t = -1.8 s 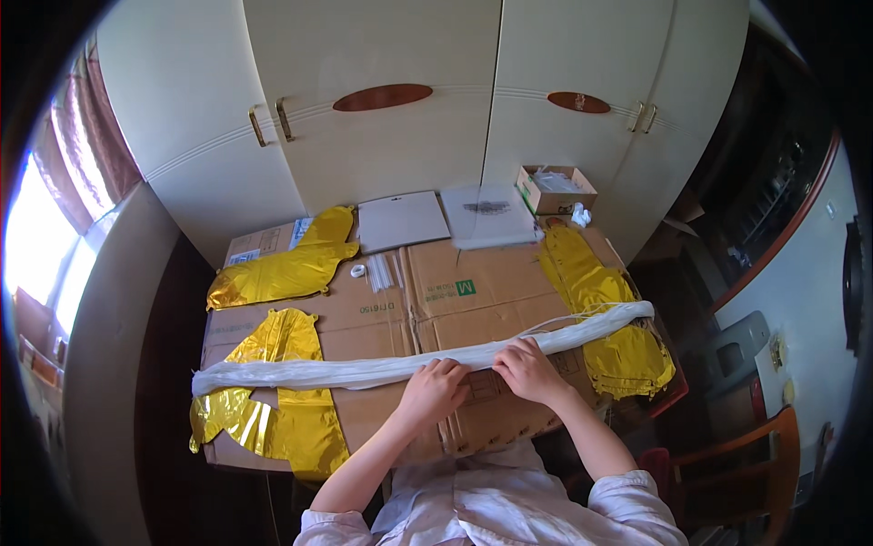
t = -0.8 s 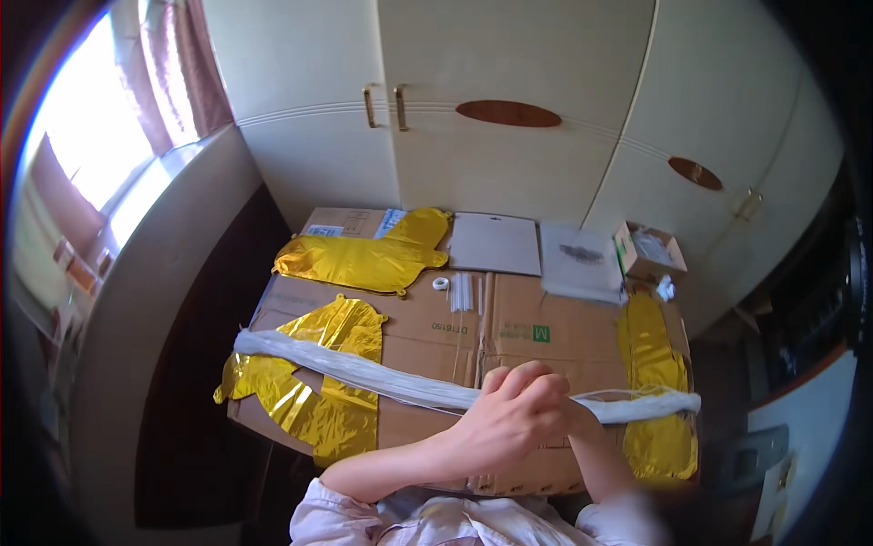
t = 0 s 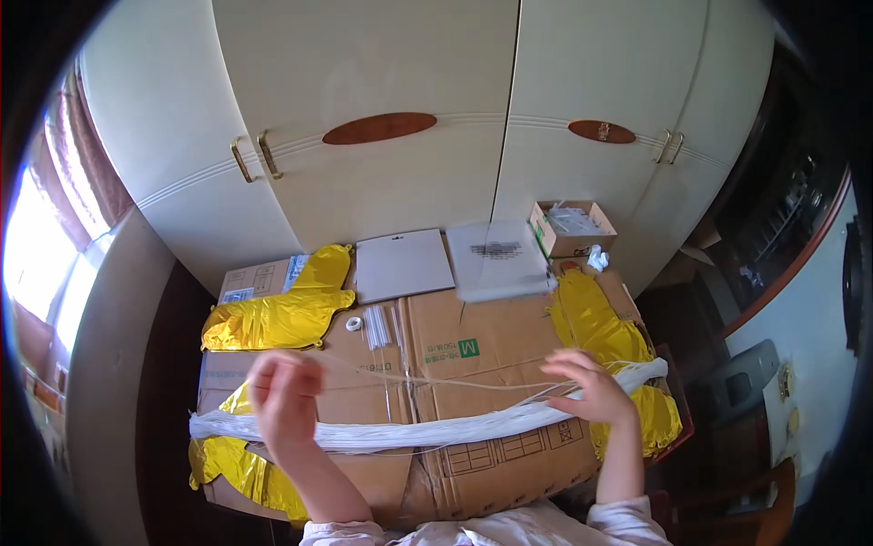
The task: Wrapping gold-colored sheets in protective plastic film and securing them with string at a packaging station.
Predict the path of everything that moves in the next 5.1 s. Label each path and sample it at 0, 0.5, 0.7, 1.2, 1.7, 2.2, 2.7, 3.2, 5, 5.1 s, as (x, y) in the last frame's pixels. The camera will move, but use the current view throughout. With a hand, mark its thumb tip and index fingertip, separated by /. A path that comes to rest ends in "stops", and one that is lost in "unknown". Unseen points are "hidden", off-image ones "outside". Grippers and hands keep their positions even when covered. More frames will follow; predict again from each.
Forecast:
white string strand: (436, 381) (424, 370) (410, 340) (435, 370) (419, 377) (396, 443) (430, 486) (428, 474) (429, 489) (428, 487)
left hand: (285, 361)/(299, 365) (385, 356)/(397, 357) (401, 335)/(403, 330) (430, 377)/(432, 376) (406, 375)/(409, 385) (384, 452)/(388, 454) (431, 477)/(425, 472) (433, 494)/(436, 487) (341, 473)/(353, 454) (340, 473)/(353, 453)
right hand: (548, 403)/(547, 368) (439, 347)/(434, 354) (429, 369)/(427, 366) (438, 356)/(433, 353) (442, 361)/(445, 360) (433, 433)/(440, 431) (446, 500)/(447, 495) (445, 495)/(448, 490) unknown

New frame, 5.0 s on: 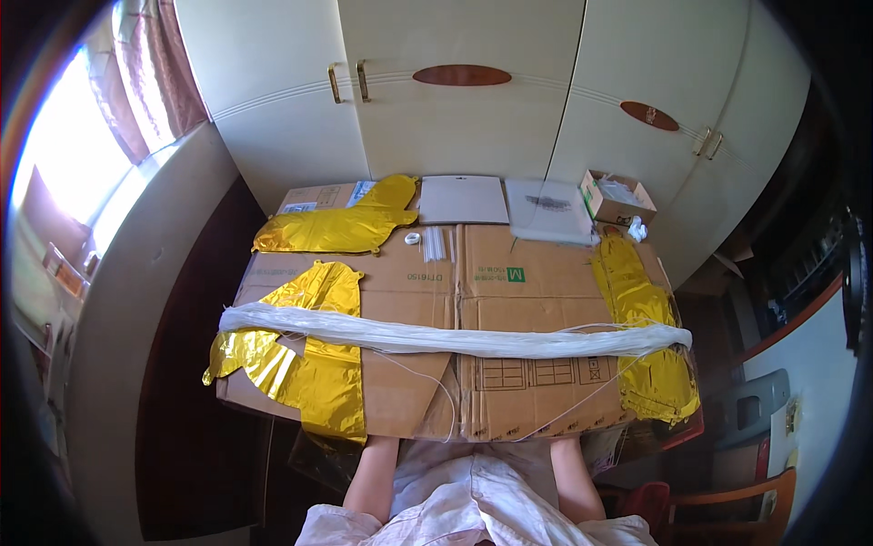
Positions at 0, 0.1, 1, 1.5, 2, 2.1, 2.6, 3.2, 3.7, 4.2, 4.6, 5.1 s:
white string strand: (452, 416) (451, 414) (452, 414) (453, 416) (451, 430) (445, 419) (448, 423) (448, 352) (467, 311) (493, 217) (490, 228) (491, 273)
left hand: (367, 383)/(383, 368) (366, 382)/(383, 367) (359, 402)/(383, 381) (369, 392)/(385, 377) (417, 427)/(416, 439) (402, 366)/(399, 385) (409, 375)/(408, 394) (433, 355)/(446, 355) (453, 320)/(459, 310) (479, 232)/(498, 214) (484, 237)/(490, 240) (485, 262)/(490, 257)

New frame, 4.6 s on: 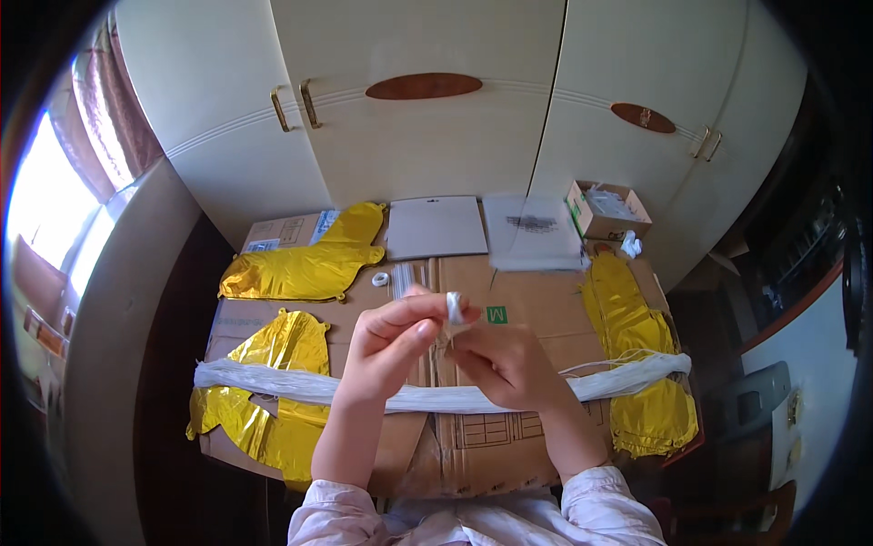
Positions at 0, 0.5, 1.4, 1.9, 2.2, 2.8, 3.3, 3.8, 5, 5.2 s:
white string strand: (454, 308) (457, 365) (466, 352) (462, 323) (464, 305) (463, 299) (469, 315) (475, 333) (365, 287) (387, 290)
left hand: (444, 329)/(453, 328) (448, 356)/(454, 348) (451, 339)/(459, 333) (454, 332)/(466, 323) (456, 323)/(461, 300) (451, 316)/(463, 295) (462, 328)/(469, 315) (477, 347)/(473, 321) (367, 285)/(365, 286) (384, 288)/(382, 288)
right hand: (467, 346)/(469, 345) (475, 340)/(473, 335) (476, 329)/(473, 330) (470, 313)/(470, 313) (474, 317)/(478, 319) (474, 312)/(468, 300) (489, 319)/(483, 296) (490, 330)/(487, 320) (477, 292)/(473, 278) (455, 301)/(452, 285)

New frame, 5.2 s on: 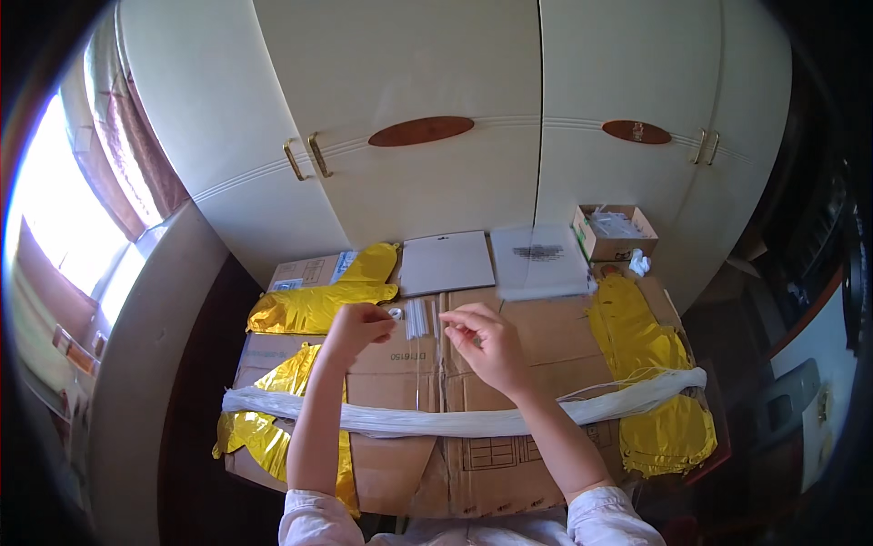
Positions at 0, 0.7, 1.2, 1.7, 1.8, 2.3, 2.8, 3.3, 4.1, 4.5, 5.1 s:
white string strand: (393, 325) (431, 331) (389, 338) (399, 332) (391, 336) (353, 364) (353, 364) (347, 365) (398, 317) (397, 324) (396, 326)
left hand: (392, 323)/(391, 323) (427, 331)/(424, 326) (394, 330)/(393, 329) (393, 320)/(389, 318) (377, 317)/(371, 315) (346, 337)/(345, 334) (341, 349)/(349, 339) (330, 356)/(329, 339) (328, 388)/(328, 370) (341, 412)/(343, 402) (404, 452)/(403, 431)
right hand: (450, 331)/(446, 317) (436, 331)/(430, 324) (454, 317)/(450, 311) (677, 346)/(672, 337) (665, 360)/(661, 348) (570, 423)/(557, 405) (536, 433)/(526, 420) (360, 377)/(353, 368) (398, 325)/(399, 327) (410, 343)/(404, 341) (436, 426)/(437, 422)

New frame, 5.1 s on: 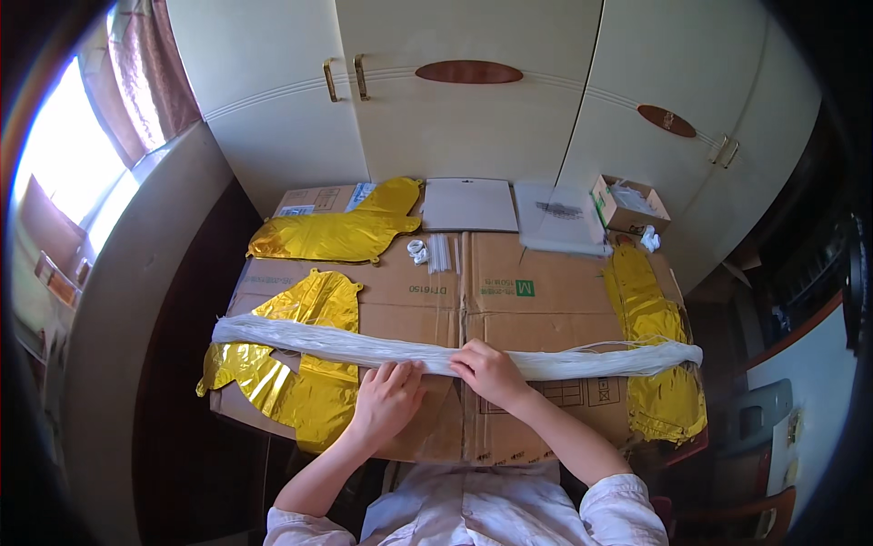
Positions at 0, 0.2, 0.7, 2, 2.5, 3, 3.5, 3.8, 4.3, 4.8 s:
white string strand: hidden hidden hidden (463, 348) (527, 349) (438, 324) (492, 326) (518, 285) (503, 276) (485, 234)
left hand: (418, 391)/(421, 367) (420, 393)/(421, 365) (423, 395)/(432, 368) (451, 354)/(445, 350) (524, 363)/(518, 358) (232, 281)/(243, 278) (451, 338)/(457, 336) (468, 263)/(489, 266) (477, 284)/(491, 273) (479, 255)/(494, 241)
right hand: (454, 365)/(456, 361) (455, 366)/(457, 362) (453, 367)/(456, 365) (475, 362)/(473, 338) (493, 377)/(480, 363) (565, 359)/(577, 356) (545, 337)/(544, 308) (532, 284)/(524, 310) (518, 273)/(508, 280) (510, 280)/(503, 289)

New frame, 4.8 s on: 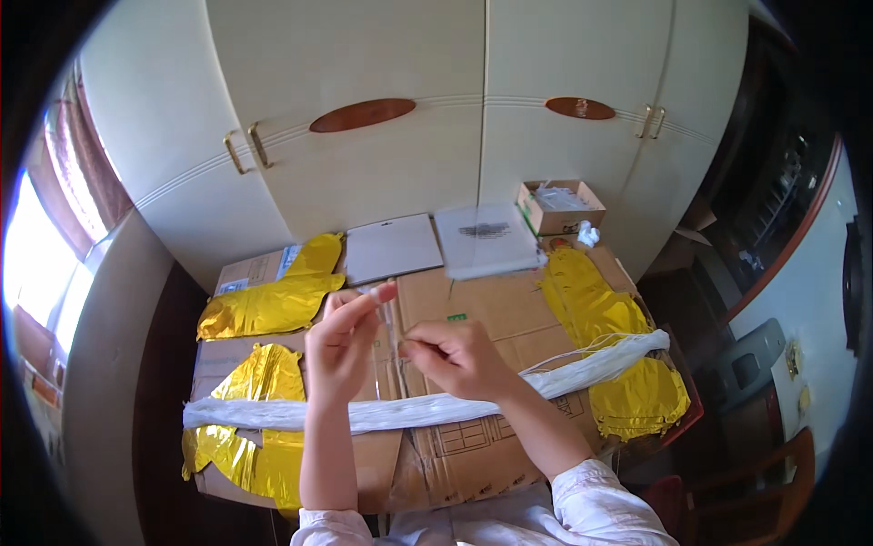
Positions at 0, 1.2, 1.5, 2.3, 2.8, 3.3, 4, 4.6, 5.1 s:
white string strand: (378, 296) (373, 343) (394, 354) (411, 342) (383, 307) (414, 345) (410, 305) (410, 306) (429, 330)
left hand: (377, 319)/(389, 302) (381, 349)/(394, 344) (390, 350)/(401, 356) (391, 337)/(400, 328) (383, 335)/(389, 320) (394, 343)/(409, 336) (402, 323)/(415, 308) (406, 330)/(417, 303) (428, 347)/(434, 334)
right hand: (413, 338)/(410, 347) (416, 344)/(415, 343) (416, 340)/(418, 339) (419, 345)/(418, 345) (416, 350)/(415, 345) (422, 334)/(422, 330) (423, 335)/(422, 330) (425, 334)/(427, 329) (428, 330)/(443, 323)

